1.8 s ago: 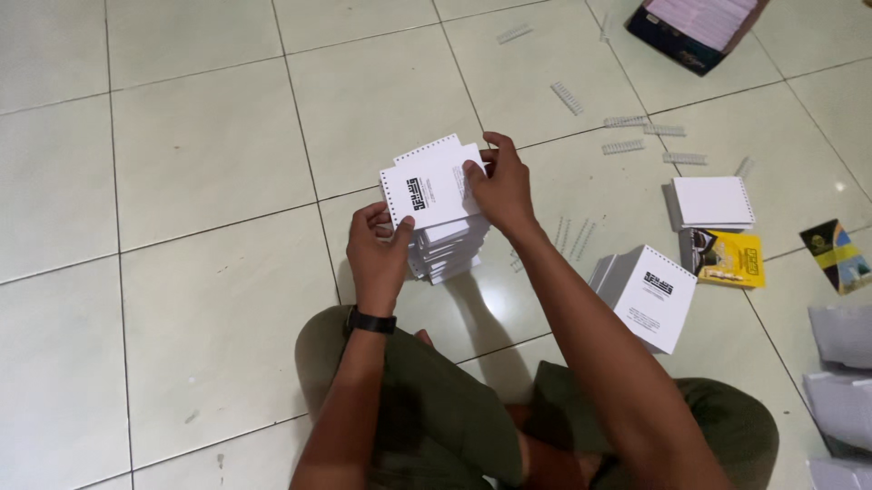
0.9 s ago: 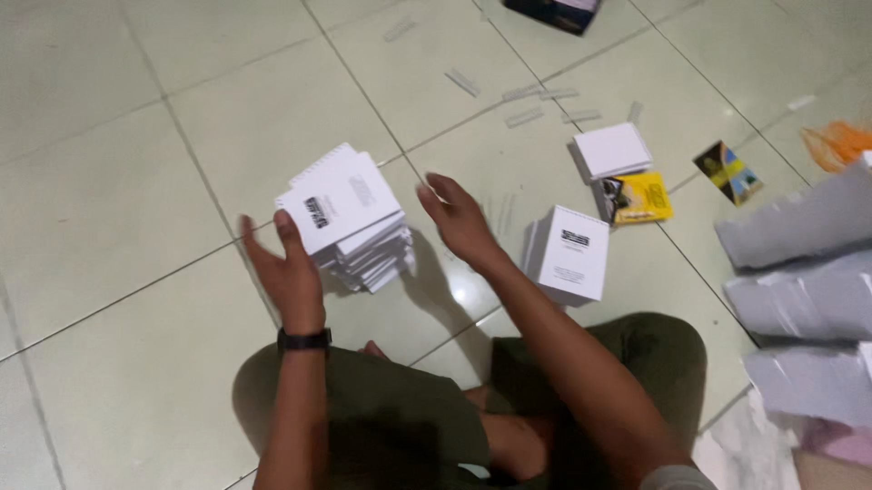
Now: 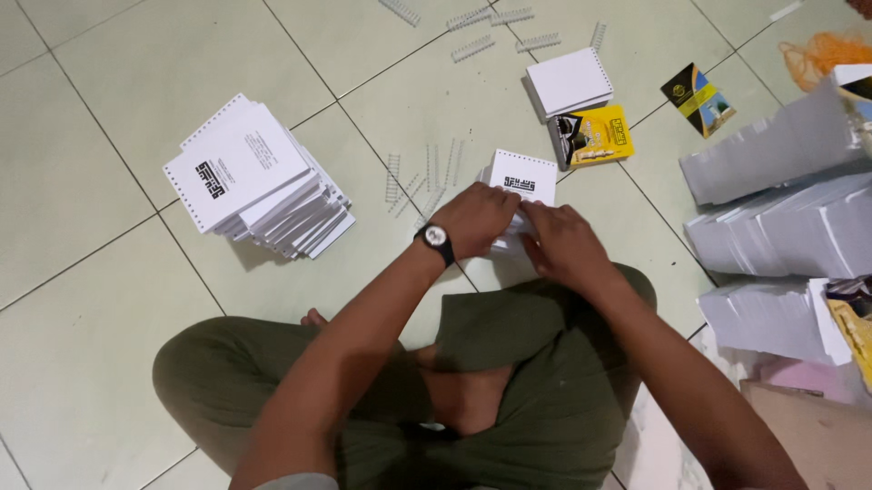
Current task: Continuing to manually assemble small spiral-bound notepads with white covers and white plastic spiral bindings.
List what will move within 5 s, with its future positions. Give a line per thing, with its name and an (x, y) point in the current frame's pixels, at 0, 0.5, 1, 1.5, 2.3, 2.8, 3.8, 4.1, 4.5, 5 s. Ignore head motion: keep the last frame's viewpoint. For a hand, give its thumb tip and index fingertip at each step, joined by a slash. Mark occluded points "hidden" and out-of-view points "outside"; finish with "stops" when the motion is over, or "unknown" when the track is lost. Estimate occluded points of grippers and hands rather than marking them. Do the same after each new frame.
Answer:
white punched page block with black logo: (519, 193) (518, 194) (521, 192) (520, 191) (528, 186) (504, 230) (396, 263) (388, 276) (394, 273) (389, 264)
left hand: (499, 228)/(509, 205) (507, 229)/(505, 211) (508, 229)/(505, 211) (507, 227)/(504, 212) (493, 262)/(500, 244) (437, 238)/(453, 232) (383, 283)/(368, 258) (372, 264)/(354, 262) (416, 319)/(405, 278) (400, 296)/(392, 274)
right hand: (523, 235)/(520, 204) (528, 236)/(525, 207) (528, 235)/(527, 206) (529, 240)/(524, 205) (542, 224)/(542, 195) (530, 295)/(530, 251) (407, 282)/(416, 257) (398, 294)/(409, 270) (411, 287)/(415, 279) (439, 241)/(407, 270)

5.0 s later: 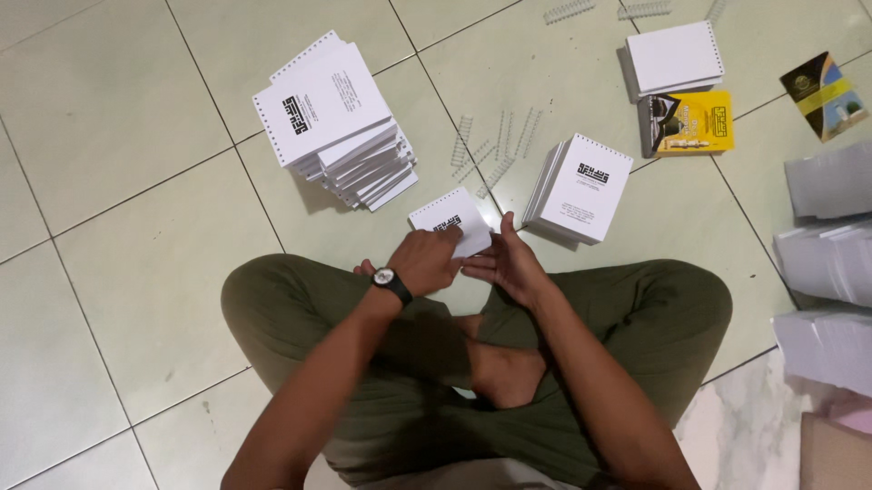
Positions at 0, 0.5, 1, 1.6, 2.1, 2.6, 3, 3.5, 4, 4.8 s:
white punched page block with black logo: (451, 226) (456, 233) (455, 232) (458, 232) (456, 232) (455, 232) (457, 231) (458, 230) (457, 230) (419, 231)
left hand: (459, 259)/(453, 236) (455, 251)/(454, 227) (457, 245)/(454, 228) (458, 243)/(449, 238) (458, 240)/(451, 237) (457, 240)/(451, 235) (456, 240)/(452, 237) (459, 240)/(455, 235) (458, 241)/(453, 236) (422, 248)/(424, 236)
right hand: (511, 209)/(469, 235) (504, 220)/(478, 238) (500, 221)/(477, 240) (498, 223)/(478, 240) (499, 224)/(478, 241) (497, 224)/(479, 242) (496, 224)/(480, 240) (497, 225)/(484, 239) (494, 228)/(478, 242) (480, 259)/(482, 241)

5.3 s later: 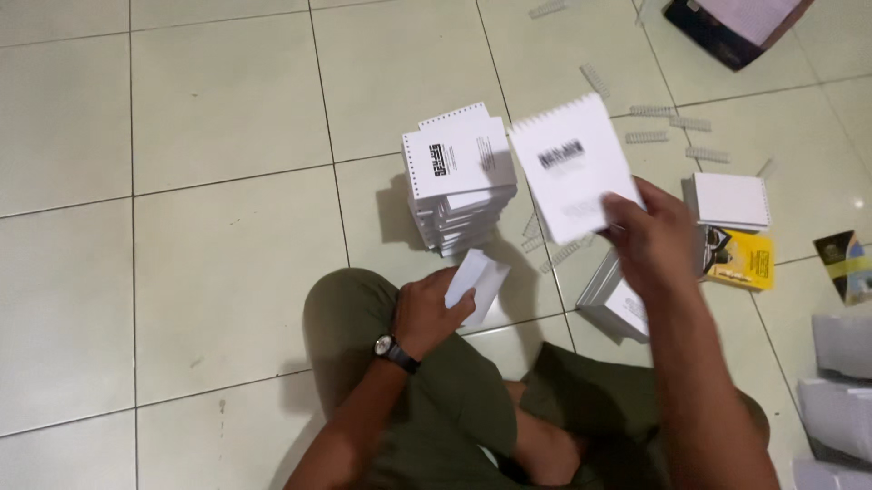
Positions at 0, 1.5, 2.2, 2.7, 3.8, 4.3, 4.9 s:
white punched page block with black logo: (476, 284) (517, 297) (532, 300) stops
white punched page block with black logo: (575, 169) (475, 155) stops
left hand: (476, 294)/(466, 274) (534, 328)/(535, 315) (542, 309)/(529, 298) (537, 307)/(522, 295) (541, 302)/(531, 300) stops
right hand: (597, 199)/(598, 174) (589, 291)/(535, 299) (581, 307)/(537, 312) stops

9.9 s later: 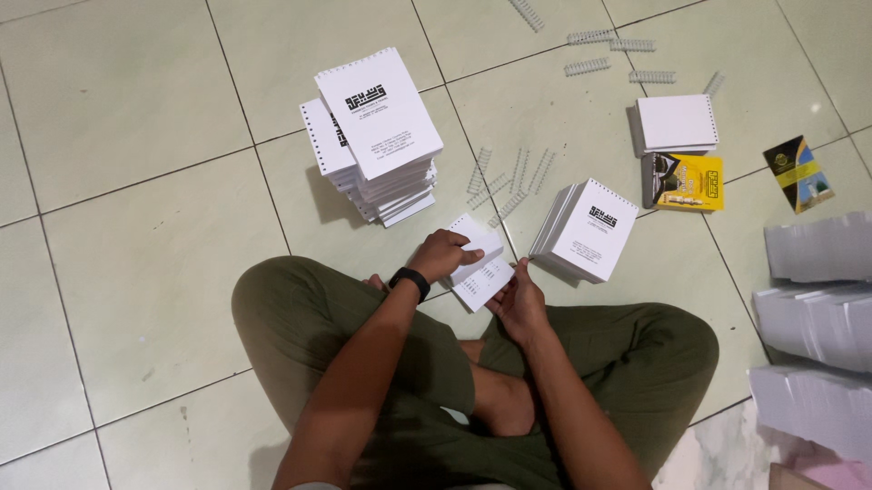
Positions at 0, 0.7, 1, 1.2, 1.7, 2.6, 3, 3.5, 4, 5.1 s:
white punched page block with black logo: (478, 255) (477, 255) (477, 256) (476, 254) (480, 255) (474, 251) (421, 235) (401, 252) (402, 254) (462, 278)
white punched page block with black logo: hidden hidden hidden hidden hidden hidden (483, 261) (515, 215) (373, 111) (366, 122)
left hand: (478, 258)/(473, 257) (481, 254)/(473, 248) (478, 259)/(472, 261) (478, 258)/(470, 263) (478, 256)/(472, 260) (476, 267)/(473, 257) (401, 254)/(399, 241) (386, 257)/(384, 249) (387, 253)/(387, 247) (469, 303)/(466, 297)
right hand: (528, 259)/(495, 267) (507, 270)/(508, 270) (504, 277)/(526, 262) (493, 273)/(512, 257) (494, 280)/(498, 265) (490, 290)/(501, 267) (506, 305)/(518, 275) (544, 252)/(556, 221) (396, 109)/(364, 73) (473, 275)/(475, 278)

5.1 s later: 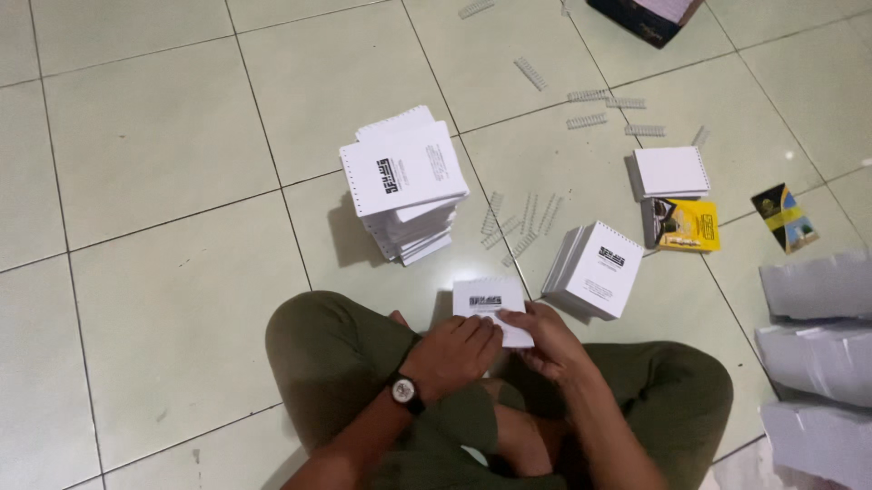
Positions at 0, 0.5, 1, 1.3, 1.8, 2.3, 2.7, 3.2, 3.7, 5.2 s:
white punched page block with black logo: (490, 312) (500, 280) (495, 286) (496, 282) (494, 283) (497, 286) (497, 286) (496, 286) (513, 287) (515, 290)
short stack of white punched pages: (598, 271) (598, 271) (598, 271) (598, 271) (608, 269) (663, 296) (690, 299) (702, 294) stops
stack of yellow and black covers: (681, 225) (681, 225) (681, 225) (681, 225) (681, 225) (681, 225) (681, 225) (681, 225) (681, 225) (618, 241)
left hand: (499, 336)/(497, 330) (486, 287)/(469, 263) (481, 293)/(479, 283) (481, 290)/(474, 278) (480, 291)/(474, 278) (484, 292)/(477, 280) (483, 291)/(478, 281) (482, 291)/(478, 279) (496, 293)/(496, 284) (509, 291)/(504, 283)
right hand: (502, 309)/(501, 312) (501, 298)/(507, 285) (500, 303)/(506, 291) (535, 298)/(535, 272) (554, 287)/(553, 275) (598, 299)/(600, 295) (625, 291)/(623, 294) (633, 282)/(635, 285) (516, 306)/(521, 273) (626, 247)/(649, 242)

